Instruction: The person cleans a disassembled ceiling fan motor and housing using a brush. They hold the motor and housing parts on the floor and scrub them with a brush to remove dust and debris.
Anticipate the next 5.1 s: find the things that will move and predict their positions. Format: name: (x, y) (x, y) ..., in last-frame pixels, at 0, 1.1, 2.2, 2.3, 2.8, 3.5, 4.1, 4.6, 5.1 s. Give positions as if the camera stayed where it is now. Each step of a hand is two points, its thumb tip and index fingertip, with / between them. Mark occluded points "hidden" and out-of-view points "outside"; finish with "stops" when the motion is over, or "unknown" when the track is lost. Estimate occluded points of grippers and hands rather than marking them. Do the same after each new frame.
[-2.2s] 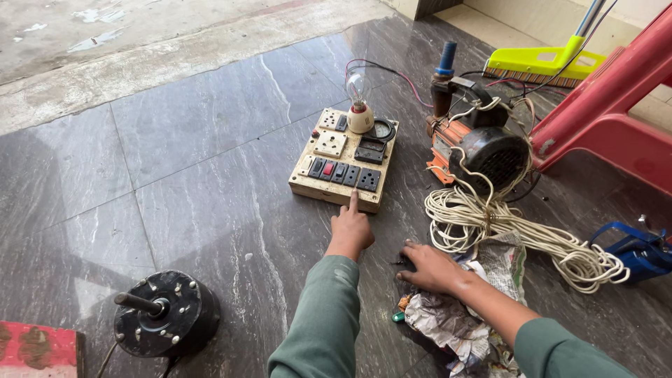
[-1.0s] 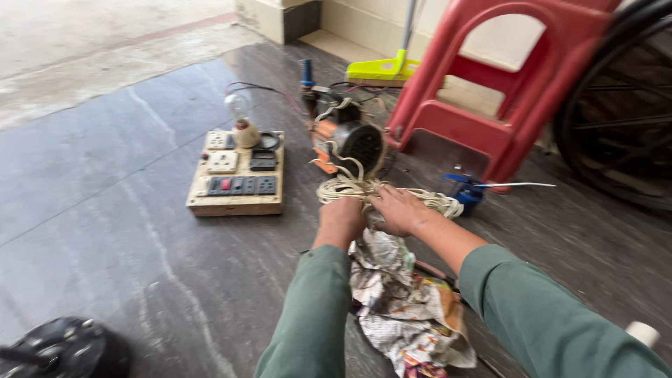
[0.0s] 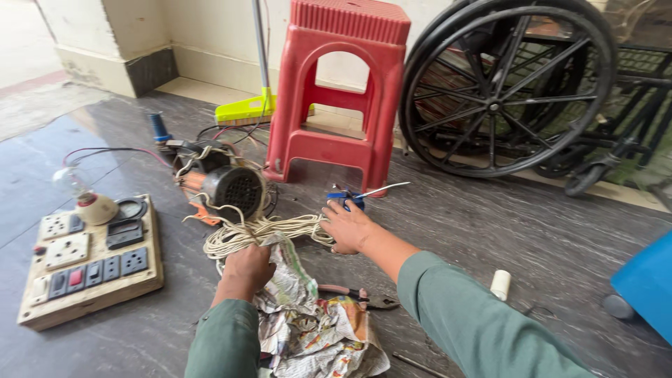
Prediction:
left hand: (273, 265)/(264, 262) (245, 267)/(237, 252) (186, 311)/(186, 297) (181, 301)/(180, 284) (205, 274)/(170, 237) (152, 277)/(117, 254) (99, 303)/(95, 318) (134, 280)/(95, 291) (174, 255)/(140, 266)
right hand: (336, 251)/(324, 222) (300, 261)/(287, 232) (298, 257)/(290, 225) (295, 255)/(288, 224) (272, 258)/(262, 225) (253, 259)/(230, 227) (223, 275)/(214, 255) (259, 254)/(251, 235) (273, 249)/(262, 221)

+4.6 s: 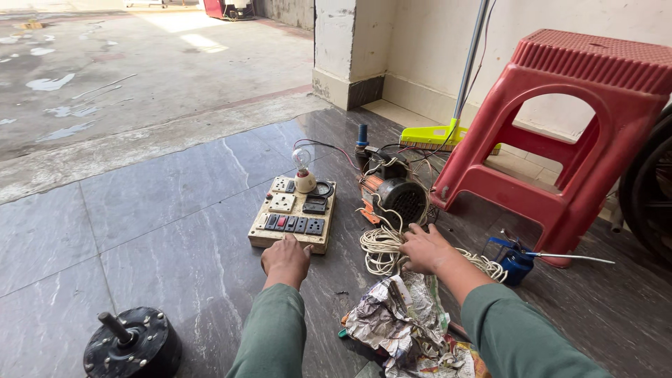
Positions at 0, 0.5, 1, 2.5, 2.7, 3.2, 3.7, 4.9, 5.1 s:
crumpled newspaper: (404, 325) (404, 325) (415, 330) (274, 305) stops
green-handled wire stripper: (343, 334) (343, 334) (343, 334) (343, 334) (394, 335) stops
left hand: (312, 247)/(288, 244) (341, 241)/(317, 239) (405, 318)/(375, 273) (341, 330)/(347, 306) (373, 339)/(356, 325) (364, 338)/(365, 333) (361, 338)/(360, 338) (362, 335)/(372, 317) (358, 350)/(366, 326)
right hand: (406, 271)/(404, 251) (420, 272)/(417, 242) (427, 308)/(436, 269) (430, 337)/(424, 306) (432, 349)/(423, 320) (423, 355)/(413, 340) (421, 351)/(416, 336) (436, 340)/(439, 327) (435, 336)/(436, 324)

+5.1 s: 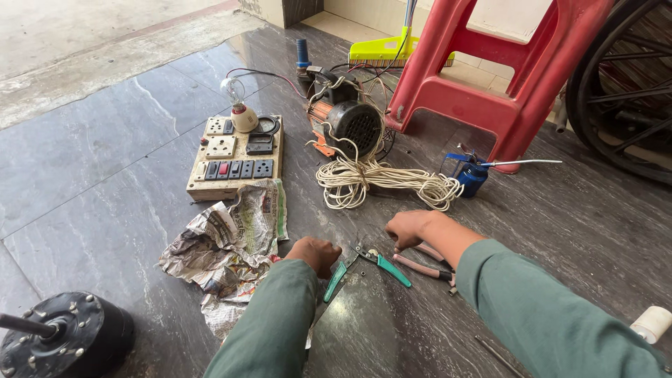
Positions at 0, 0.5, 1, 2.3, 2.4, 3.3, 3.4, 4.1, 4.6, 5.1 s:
left hand: (328, 278)/(333, 254) (330, 272)/(324, 260) (325, 273)/(322, 256) (302, 228)/(287, 215) (306, 227)/(290, 215) (311, 223)/(295, 209) (313, 223)/(296, 209) (318, 219)/(303, 188) stops
right hand: (399, 252)/(400, 241) (398, 252)/(399, 240) (393, 248)/(394, 235) (352, 218)/(335, 184) (357, 218)/(337, 183) (373, 219)/(355, 183) (375, 219)/(355, 182) (378, 214)/(357, 179) (381, 215)/(359, 181) (384, 216)/(361, 183)

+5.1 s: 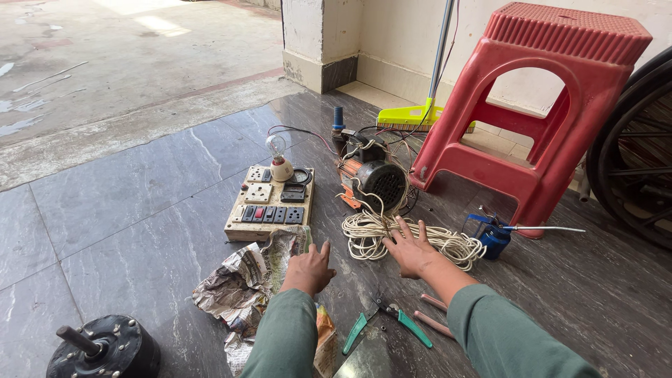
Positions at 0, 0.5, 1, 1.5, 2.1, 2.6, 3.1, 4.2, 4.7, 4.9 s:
left hand: (336, 273)/(325, 241) (339, 272)/(328, 241) (337, 271)/(325, 242) (336, 270)/(324, 239) (339, 271)/(327, 241) (347, 270)/(336, 242) (373, 275)/(361, 244) (433, 280)/(424, 250) (429, 273)/(418, 245) (414, 265)/(403, 234)
right hand: (405, 273)/(384, 237) (403, 272)/(382, 236) (394, 272)/(375, 238) (394, 270)/(375, 237) (398, 270)/(379, 239) (407, 276)/(390, 241) (432, 282)/(416, 249) (484, 295)/(468, 257) (474, 294)/(461, 256) (452, 287)/(442, 250)

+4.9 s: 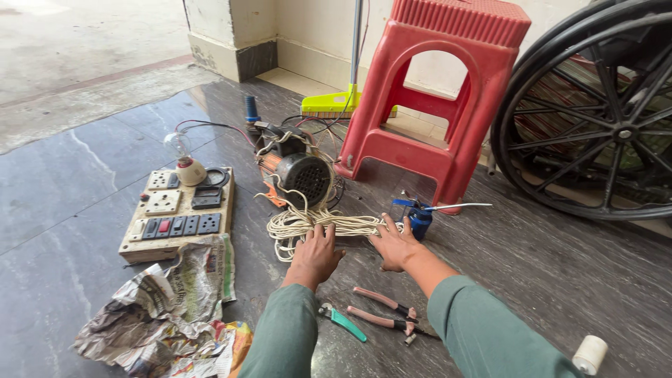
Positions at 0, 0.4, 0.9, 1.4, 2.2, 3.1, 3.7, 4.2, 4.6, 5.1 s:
left hand: (344, 254)/(331, 225) (316, 258)/(303, 227) (288, 258)/(271, 230) (271, 251)/(252, 222) (266, 248)/(244, 216) (276, 242)/(256, 212) (285, 246)/(267, 215) (282, 245)/(266, 213) (279, 241)/(261, 211) (284, 243)/(265, 212)
right hand: (383, 270)/(371, 235) (341, 274)/(331, 240) (327, 276)/(315, 242) (313, 277)/(299, 244) (307, 270)/(294, 236) (315, 268)/(301, 235) (324, 269)/(309, 235) stops

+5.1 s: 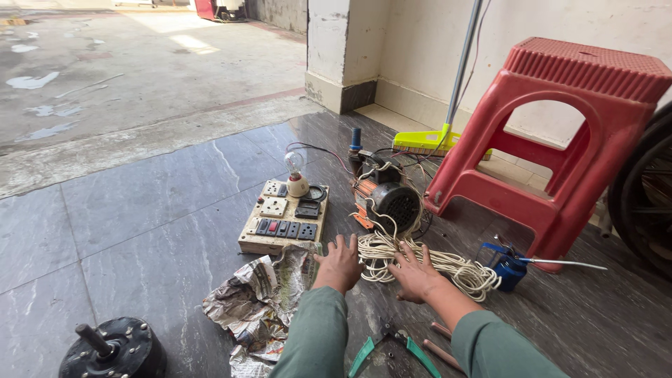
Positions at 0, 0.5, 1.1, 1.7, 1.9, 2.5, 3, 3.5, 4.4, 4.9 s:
right hand: (399, 299)/(390, 265) (390, 274)/(387, 265) (393, 294)/(382, 261) (399, 297)/(387, 261) (398, 299)/(387, 263) (399, 296)/(387, 260) (398, 295)/(387, 259) (401, 296)/(391, 261) (400, 291)/(390, 256) (406, 291)/(396, 255)

